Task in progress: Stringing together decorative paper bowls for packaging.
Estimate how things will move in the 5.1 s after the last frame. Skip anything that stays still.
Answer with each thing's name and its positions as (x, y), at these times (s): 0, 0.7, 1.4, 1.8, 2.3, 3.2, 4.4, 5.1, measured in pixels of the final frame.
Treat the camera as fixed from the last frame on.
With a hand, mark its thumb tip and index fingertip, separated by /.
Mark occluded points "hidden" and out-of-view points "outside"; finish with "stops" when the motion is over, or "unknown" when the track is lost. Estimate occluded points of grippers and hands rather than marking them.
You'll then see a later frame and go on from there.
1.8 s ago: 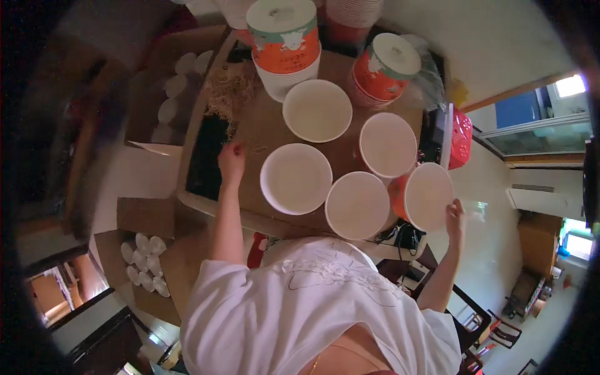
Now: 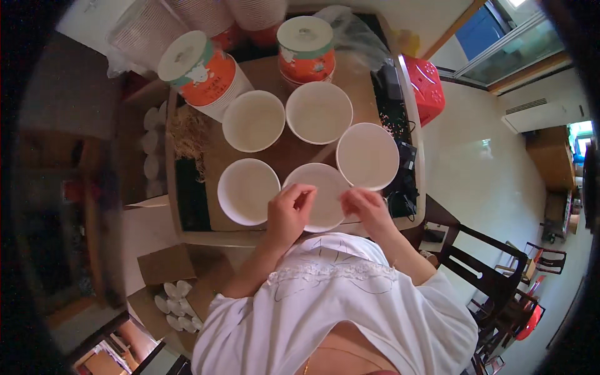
orange paper bowl with white interior: (367, 157) (367, 157) (367, 157) (367, 157) (367, 157) (354, 153) (373, 165) (362, 153)
piece of tan twine: hidden (331, 184) (346, 192) (368, 220) (382, 206) (387, 184) (365, 191) (361, 195)
left hand: (311, 194)/(309, 192) (325, 183)/(323, 180) (341, 191)/(339, 186) (360, 223)/(359, 221) (352, 240)/(348, 238) (362, 181)/(364, 175) (351, 174)/(353, 166) (361, 165)/(361, 159)
right hand: (351, 194)/(343, 200) (339, 193)/(335, 180) (362, 189)/(352, 192) (377, 195)/(372, 197) (416, 174)/(413, 179) (391, 178)/(389, 178) (372, 175)/(373, 170) (373, 177)/(375, 169)

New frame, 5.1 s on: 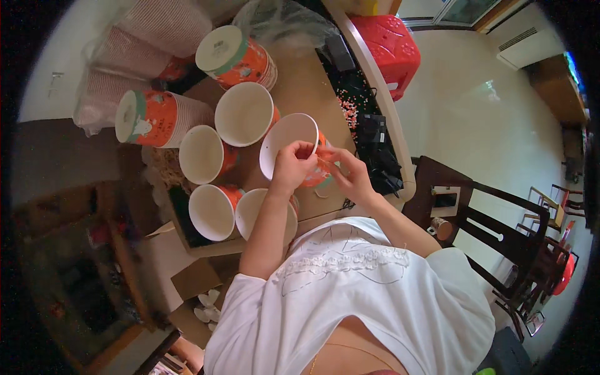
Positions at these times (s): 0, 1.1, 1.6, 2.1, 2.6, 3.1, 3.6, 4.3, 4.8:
orange paper bowl with white interior: (297, 150) (298, 145) (297, 145) (296, 144) (295, 145) (291, 146) (305, 153) (299, 135) (302, 126)
piece of tan twine: (321, 187) (319, 185) (318, 184) (317, 185) (316, 186) (316, 187) (317, 188) (327, 142) (330, 136)
left hand: (315, 156)/(316, 148) (321, 145)/(316, 145) (314, 147)/(314, 134) (314, 149)/(318, 143) (316, 149)/(320, 140) (318, 149)/(319, 147) (323, 149)/(328, 150) (332, 148)/(330, 144) (335, 142)/(330, 141)
right hand: (330, 166)/(328, 158) (328, 150)/(330, 150) (329, 142)/(331, 140) (328, 146)/(332, 142) (330, 148)/(331, 143) (330, 153)/(331, 148) (326, 171)/(316, 164) (332, 132)/(332, 134) (334, 131)/(334, 128)

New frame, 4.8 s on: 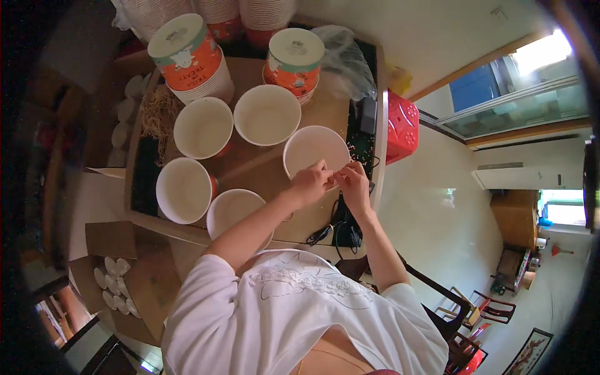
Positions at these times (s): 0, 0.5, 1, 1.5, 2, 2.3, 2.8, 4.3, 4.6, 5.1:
orange paper bowl with white interior: (317, 157) (314, 164) (311, 164) (311, 164) (312, 163) (310, 163) (311, 167) (302, 173) (306, 187) (321, 150)
piece of tan twine: (331, 178) (329, 183) (327, 178) (327, 182) (327, 181) (323, 182) (323, 179) (329, 185) (331, 181) (315, 177)
left hand: (333, 185)/(328, 182) (328, 177)/(326, 181) (325, 173)/(327, 179) (324, 180)/(325, 181) (325, 180)/(325, 178) (321, 175)/(320, 175) (320, 176)/(320, 176) (321, 182)/(319, 181) (323, 183)/(319, 182) (308, 204)/(310, 206)
right hand: (337, 176)/(338, 173) (337, 181)/(338, 183) (332, 189)/(333, 178) (330, 184)/(329, 183) (330, 183)/(331, 184) (328, 186)/(329, 184) (327, 183)/(327, 181) (334, 192)/(341, 180) (334, 185)/(335, 177) (335, 126)/(333, 118)

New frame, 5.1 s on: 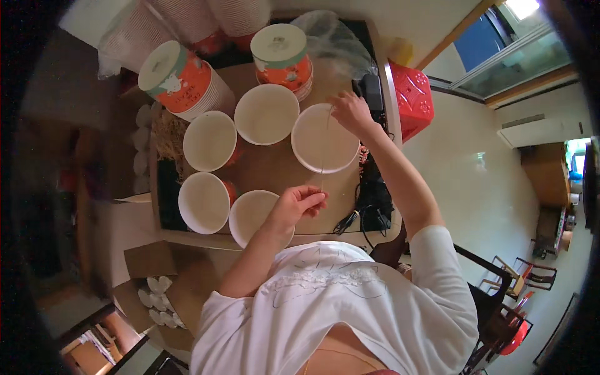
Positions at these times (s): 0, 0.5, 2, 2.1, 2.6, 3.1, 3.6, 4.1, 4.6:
piece of tan twine: (323, 167) (322, 170) (311, 188) (315, 191) (327, 187) (320, 187) (318, 184) (318, 183) (332, 178)
left hand: (320, 195)/(324, 197) (321, 190)/(328, 186) (337, 161)/(337, 147) (338, 166)/(340, 149) (343, 162)/(348, 157) (341, 161)/(342, 158) (339, 163)/(342, 152) (340, 161)/(344, 156) (340, 159)/(339, 159)
right hand: (337, 111)/(333, 102) (336, 206)/(328, 205) (352, 162)/(347, 154) (355, 162)/(351, 157) (356, 162)/(357, 159) (348, 164)/(348, 162) (347, 159)/(347, 157) (347, 164)/(350, 162) (359, 165)/(359, 162)

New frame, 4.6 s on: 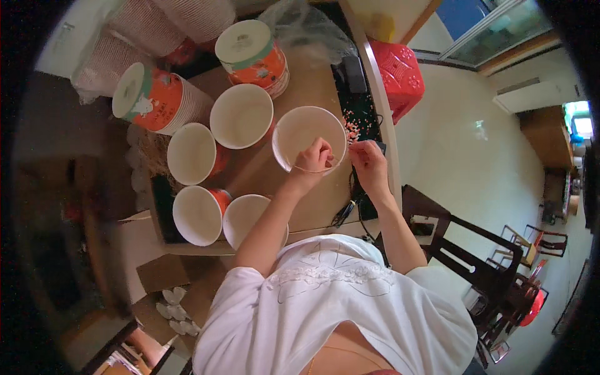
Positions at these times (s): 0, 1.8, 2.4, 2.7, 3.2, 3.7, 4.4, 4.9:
piece of tan twine: (322, 171) (333, 151) stops
right hand: (348, 154)/(348, 151) (341, 151)/(340, 149) (341, 151)/(338, 148) (337, 152)/(337, 147) (339, 156)/(340, 152) (337, 157)/(335, 151) (335, 153)/(336, 152) (334, 154)/(336, 152)

